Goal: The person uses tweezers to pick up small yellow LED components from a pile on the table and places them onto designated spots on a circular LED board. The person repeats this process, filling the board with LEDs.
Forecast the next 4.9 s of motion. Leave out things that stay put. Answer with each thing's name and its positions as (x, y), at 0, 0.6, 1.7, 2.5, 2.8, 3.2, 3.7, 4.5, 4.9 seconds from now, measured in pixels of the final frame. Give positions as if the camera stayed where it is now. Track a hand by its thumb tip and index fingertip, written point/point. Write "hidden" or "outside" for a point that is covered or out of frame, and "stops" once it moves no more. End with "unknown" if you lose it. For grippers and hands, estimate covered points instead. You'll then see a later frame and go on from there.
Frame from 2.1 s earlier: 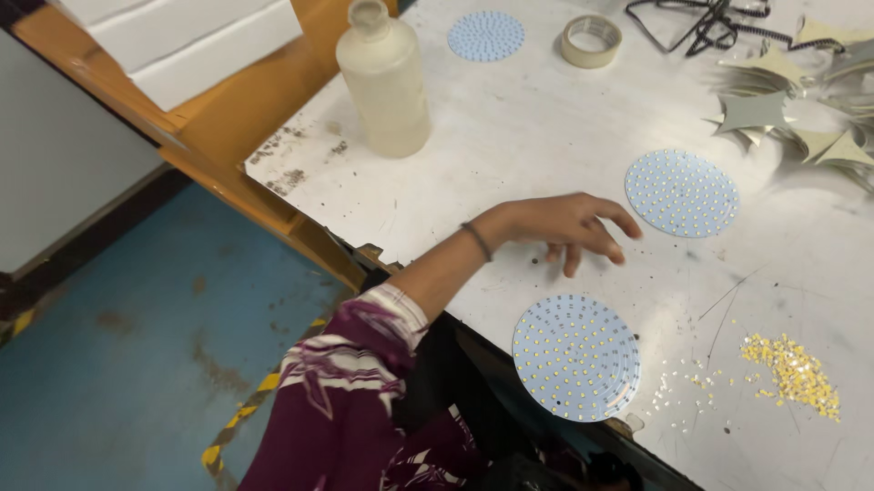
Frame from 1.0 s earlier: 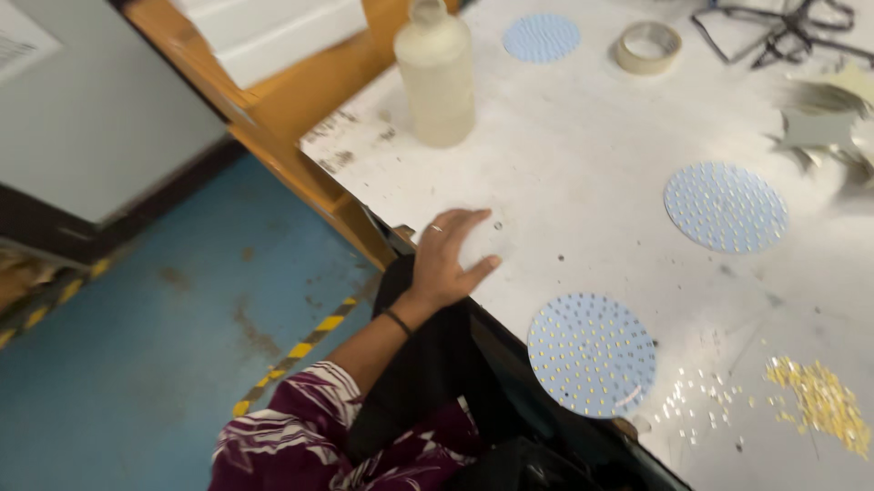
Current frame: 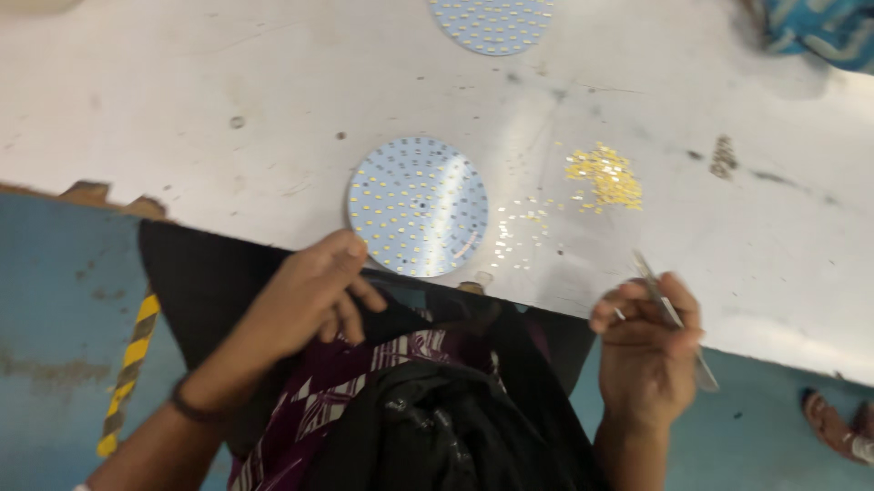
round pale blue LED board: (418, 206) (418, 206) (396, 194) (453, 195) (453, 195) (453, 195) (453, 195) (424, 222) (422, 232)
metal tweezers: (675, 321) (610, 319) (583, 227) (656, 268) (632, 262) (790, 210) (670, 278) (558, 324) (552, 299)
pile of small yellow LEDs: (605, 177) (605, 177) (605, 177) (605, 177) (605, 177) (605, 177) (581, 198) (569, 192) (569, 192)
left hand: (357, 241)/(374, 266) (396, 52)/(391, 102) (255, 118)/(282, 111) (324, 138)/(345, 127) outside/(431, 7) (452, 10)/(451, 48) (453, 85)/(455, 108) (459, 136)/(465, 153) (458, 144)/(462, 160)
right hand: (698, 338)/(663, 291) (631, 315)/(591, 316) (591, 213)/(543, 211) (650, 248)/(596, 243) (621, 246)/(577, 253) (799, 174)/(769, 162) (670, 276)/(667, 227) (539, 307)/(550, 301) (533, 282)/(550, 281)

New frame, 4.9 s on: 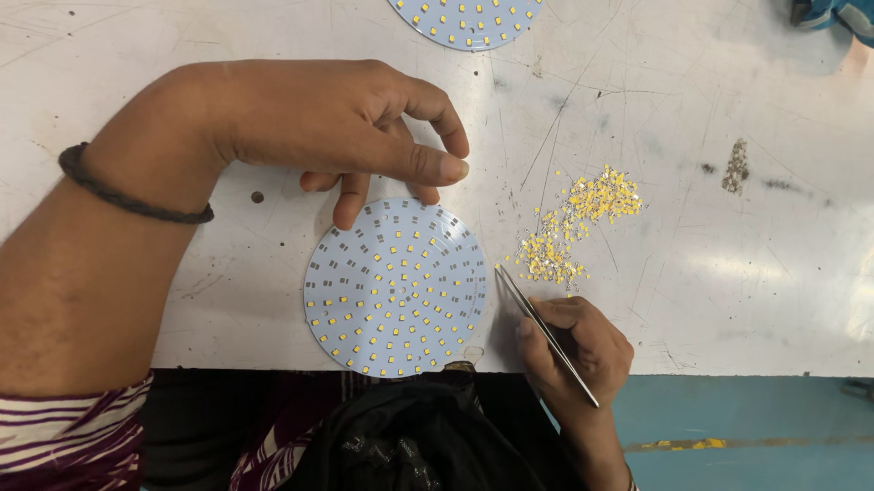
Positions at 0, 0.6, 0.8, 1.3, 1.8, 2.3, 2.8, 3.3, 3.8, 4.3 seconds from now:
metal tweezers: (546, 336) (553, 327) (570, 332) (462, 313) (460, 316) (588, 287) (582, 280) (574, 289) (476, 316) (464, 305)
left hand: (452, 177)/(445, 162) (452, 178)/(448, 164) (464, 191)/(455, 162) (461, 195)/(449, 172) (457, 194)/(448, 169) (471, 200)/(458, 167) (477, 205)/(463, 170) (455, 209)/(458, 173) (462, 209)/(462, 173) (466, 207)/(464, 173)
right hand: (525, 313)/(544, 311) (533, 311)/(546, 302) (540, 308)/(553, 302) (431, 299)/(444, 287) (432, 306)/(445, 292) (574, 270)/(579, 264) (568, 259)/(575, 255) (556, 269)/(565, 261) (448, 325)/(446, 299) (435, 316)/(437, 293)

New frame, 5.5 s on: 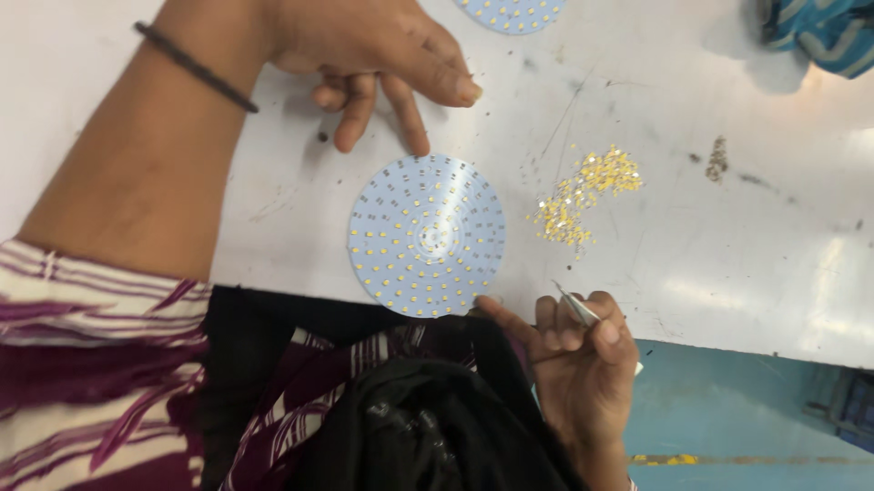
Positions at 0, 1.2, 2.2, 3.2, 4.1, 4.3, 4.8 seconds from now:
round pale blue LED board: (426, 236) (439, 220) stops
metal tweezers: (593, 321) (579, 317) (536, 334) (565, 305) (522, 340) (567, 332) (564, 315)
left hand: (463, 96)/(446, 87) (441, 100)/(440, 82) (453, 112)/(446, 85) (458, 115)/(454, 95) (456, 116)/(452, 95) (463, 112)/(464, 99) (459, 114)/(456, 102)
right hand: (606, 321)/(584, 336) (556, 303)/(568, 296) (509, 324)/(521, 316) (542, 290)/(552, 282) (494, 327)/(511, 319) (531, 306)/(542, 304) (545, 294)/(555, 293)

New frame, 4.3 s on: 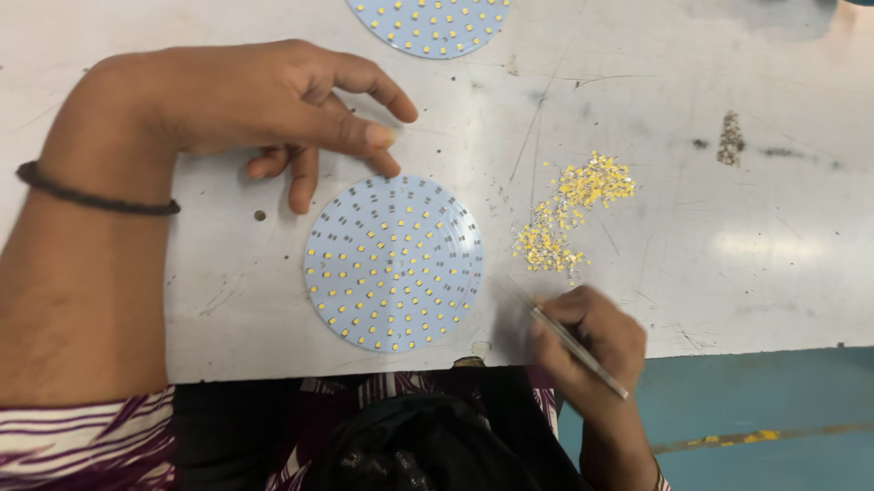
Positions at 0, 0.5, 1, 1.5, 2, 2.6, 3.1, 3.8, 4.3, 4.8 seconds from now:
metal tweezers: (574, 345) (572, 321) (529, 341) (580, 319) (572, 306) (533, 353) (572, 348) (563, 337) (561, 327) (563, 329)
left hand: (389, 146)/(408, 114) (389, 146)/(403, 117) (390, 168)/(404, 130) (399, 164)/(416, 124) (419, 182)/(427, 146) (408, 185)/(422, 145) (395, 172)/(422, 135) (400, 173)/(416, 139) (402, 179)/(420, 139) (402, 180)/(418, 142)
right hand: (529, 320)/(542, 316) (547, 301)/(559, 297) (498, 338)/(506, 321) (546, 302)/(554, 295) (546, 286)/(557, 278) (502, 343)/(515, 331) (530, 315)/(542, 308) (538, 320)/(548, 314) (531, 317)/(546, 309) (535, 312)/(549, 306)

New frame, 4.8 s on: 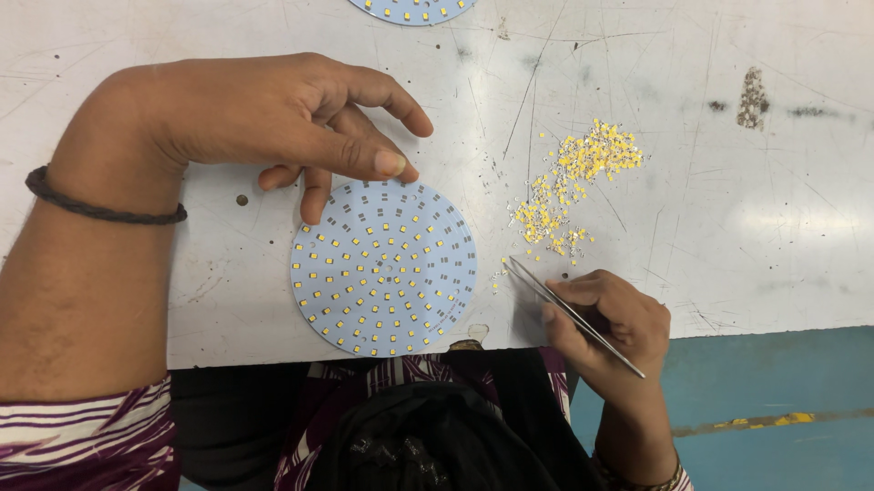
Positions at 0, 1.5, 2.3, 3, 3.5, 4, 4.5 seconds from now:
metal tweezers: (575, 318) (564, 337) (561, 333) (541, 368) (518, 371) (590, 319) (553, 354)
right hand: (545, 300)/(560, 294) (537, 322)/(555, 312) (530, 315)/(550, 309) (514, 345)/(530, 339) (491, 352)/(507, 344) (565, 298)/(587, 301) (526, 335)/(541, 328)

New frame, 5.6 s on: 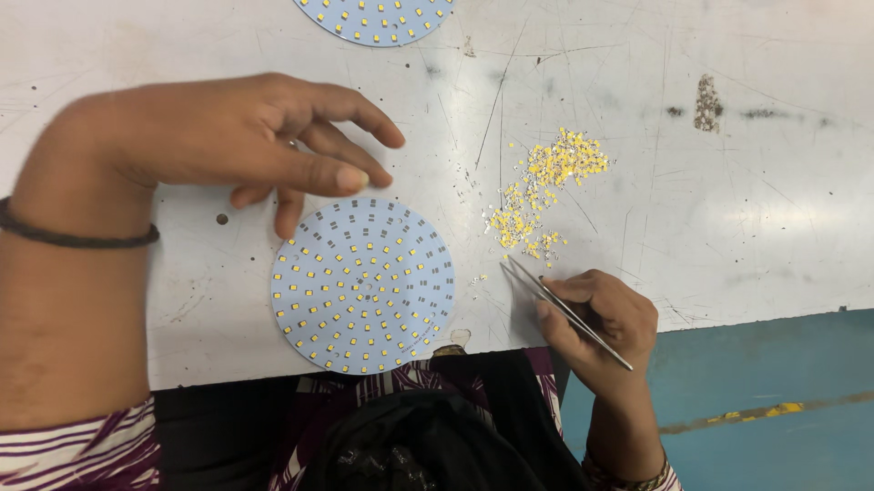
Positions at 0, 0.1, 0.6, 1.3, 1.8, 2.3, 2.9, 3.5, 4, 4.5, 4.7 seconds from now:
metal tweezers: (568, 312) (566, 317) (561, 317) (558, 314) (524, 348) (497, 346) (544, 327) (556, 330) (556, 315) (563, 330) (485, 370)
left hand: (360, 186)/(392, 133) (344, 169)/(377, 125) (346, 180)/(377, 140) (362, 195)/(389, 143) (371, 210)/(393, 161) (366, 210)/(387, 159) (356, 209)/(384, 158) (363, 192)/(387, 146) (362, 192)/(386, 143) (348, 190)/(387, 145) (343, 189)/(372, 146)
right hand: (541, 300)/(556, 291) (539, 302)/(554, 296) (534, 303)/(548, 294) (529, 307)/(544, 293) (496, 344)/(504, 329) (464, 343)/(478, 327) (505, 318)/(519, 308) (522, 326)/(536, 312) (525, 306)/(541, 295) (526, 314)/(539, 306) (454, 353)/(473, 345)

